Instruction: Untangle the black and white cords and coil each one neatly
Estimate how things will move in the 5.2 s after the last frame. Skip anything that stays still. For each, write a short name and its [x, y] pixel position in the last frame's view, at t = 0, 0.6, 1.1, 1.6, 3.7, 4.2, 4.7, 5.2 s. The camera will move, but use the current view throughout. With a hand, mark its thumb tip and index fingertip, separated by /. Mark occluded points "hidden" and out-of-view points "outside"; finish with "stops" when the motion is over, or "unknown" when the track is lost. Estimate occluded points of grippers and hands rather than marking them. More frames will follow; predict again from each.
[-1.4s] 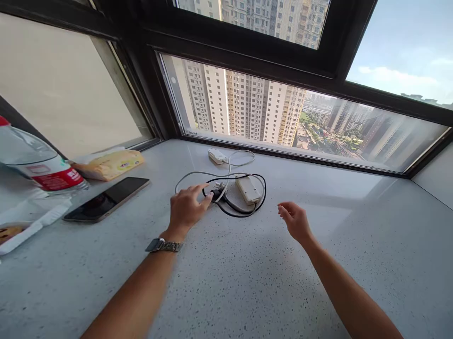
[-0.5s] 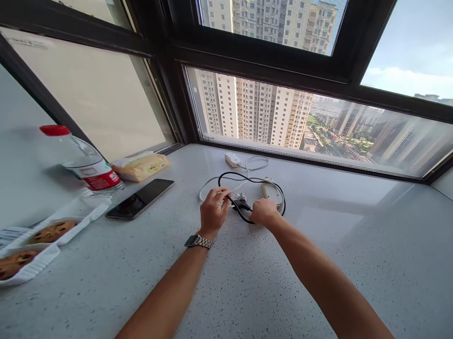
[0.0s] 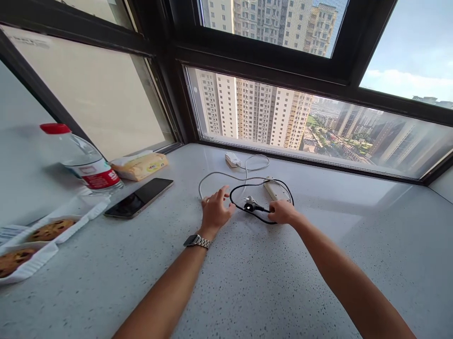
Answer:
cream power strip with black cord: [268, 198] [270, 201] [269, 204] [266, 198] [271, 198] [299, 224] [301, 232] [307, 237]
white power strip with white cord: [237, 173] [237, 173] [237, 173] [244, 179] [264, 198] [293, 203] [295, 210] [293, 216]
left hand: [230, 203]/[230, 189] [238, 198]/[238, 196] [236, 197]/[236, 196] [224, 191]/[223, 189] [148, 148]/[146, 160] [218, 188]/[216, 195] [194, 194]/[191, 200] [207, 206]/[201, 214]
right hand: [270, 216]/[270, 216] [296, 216]/[295, 213] [289, 213]/[290, 216] [273, 229]/[275, 221] [351, 214]/[346, 213] [378, 241]/[374, 243] [373, 243]/[371, 246] [381, 253]/[373, 236]

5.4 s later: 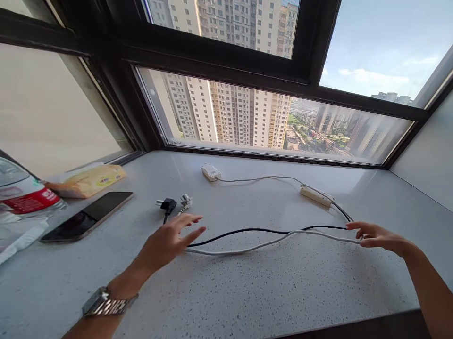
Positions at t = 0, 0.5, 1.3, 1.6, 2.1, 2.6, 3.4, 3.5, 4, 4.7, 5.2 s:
cream power strip with black cord: [283, 231] [279, 202] [286, 179] [287, 205] [298, 206] [283, 180] [285, 200] [268, 201] [266, 186] [280, 203] [287, 201]
left hand: [200, 232]/[200, 223] [241, 208]/[240, 210] [241, 207]/[248, 223] [246, 191]/[246, 191] [278, 184]/[279, 199] [232, 160]/[235, 170] [251, 162]/[255, 173] [220, 154]/[227, 165] [253, 164]/[250, 184] [274, 182]/[263, 194] [295, 212]/[284, 207]
right hand: [357, 237]/[345, 226] [284, 230]/[289, 206] [323, 174]/[315, 187] [321, 192]/[318, 210] [280, 186]/[285, 204] [308, 173]/[308, 182] [260, 199]/[268, 185] [260, 212]/[265, 210] [290, 179]/[285, 191] [297, 189]/[304, 186] [298, 181]/[301, 187]

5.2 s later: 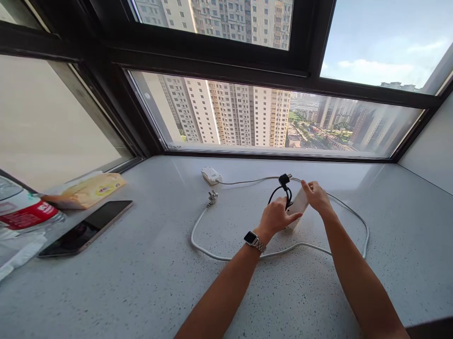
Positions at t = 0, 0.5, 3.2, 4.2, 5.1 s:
cream power strip with black cord: [292, 202] [289, 198] [283, 205] hidden [404, 220]
white power strip with white cord: [275, 216] [275, 216] [275, 216] [275, 216] [249, 216]
left hand: [301, 214]/[289, 209] [300, 214]/[287, 195] [264, 184]/[274, 193] [228, 198]/[220, 195] [121, 168]/[132, 181]
right hand: [302, 181]/[306, 186] [301, 175]/[304, 172] [281, 212]/[274, 207] unknown

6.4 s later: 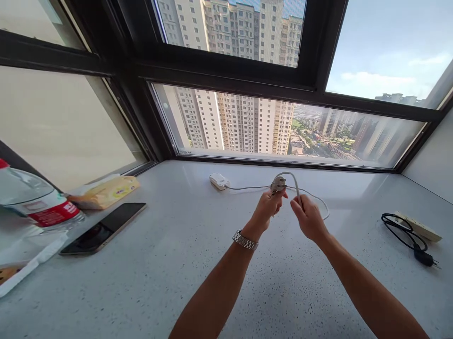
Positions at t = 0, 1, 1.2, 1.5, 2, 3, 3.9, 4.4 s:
white power strip with white cord: [283, 188] [241, 205] [261, 193] [275, 198] [240, 201] [281, 213] [288, 221] [288, 229]
left hand: [286, 185]/[283, 197] [172, 162]/[183, 180] [244, 170]/[236, 188] [285, 186]/[275, 201] [222, 165]/[218, 178] [279, 184]/[275, 199] [282, 197]/[271, 212] [277, 213]/[268, 221]
right hand: [292, 201]/[296, 207] [312, 214]/[326, 222] [314, 186]/[319, 198] [270, 205]/[275, 207] [271, 243]/[284, 247] [278, 204]/[275, 207] [280, 200]/[276, 194] [278, 212]/[276, 211]

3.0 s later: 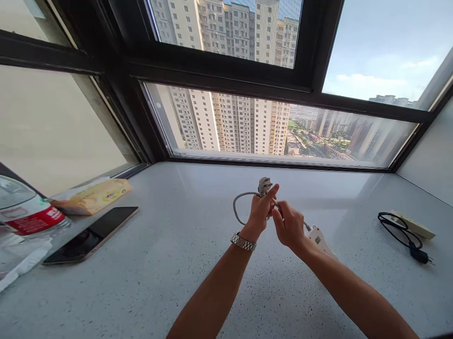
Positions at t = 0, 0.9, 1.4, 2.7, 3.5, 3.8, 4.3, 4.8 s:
white power strip with white cord: [280, 214] [287, 222] [287, 230] [284, 234] [274, 231] [278, 231] [281, 224] [280, 219]
left hand: [278, 185]/[274, 200] [281, 198]/[269, 214] [276, 215]/[267, 223] [261, 209]/[260, 211] [276, 214]/[270, 219] [276, 206]/[272, 217] [273, 207]/[270, 216] [269, 206]/[266, 215]
right hand: [276, 206]/[274, 208] [279, 201]/[274, 195] [277, 213]/[274, 213] [287, 264]/[295, 236] [277, 245]/[268, 228] [282, 249]/[277, 223] [287, 230]/[289, 210] [282, 231]/[280, 219]

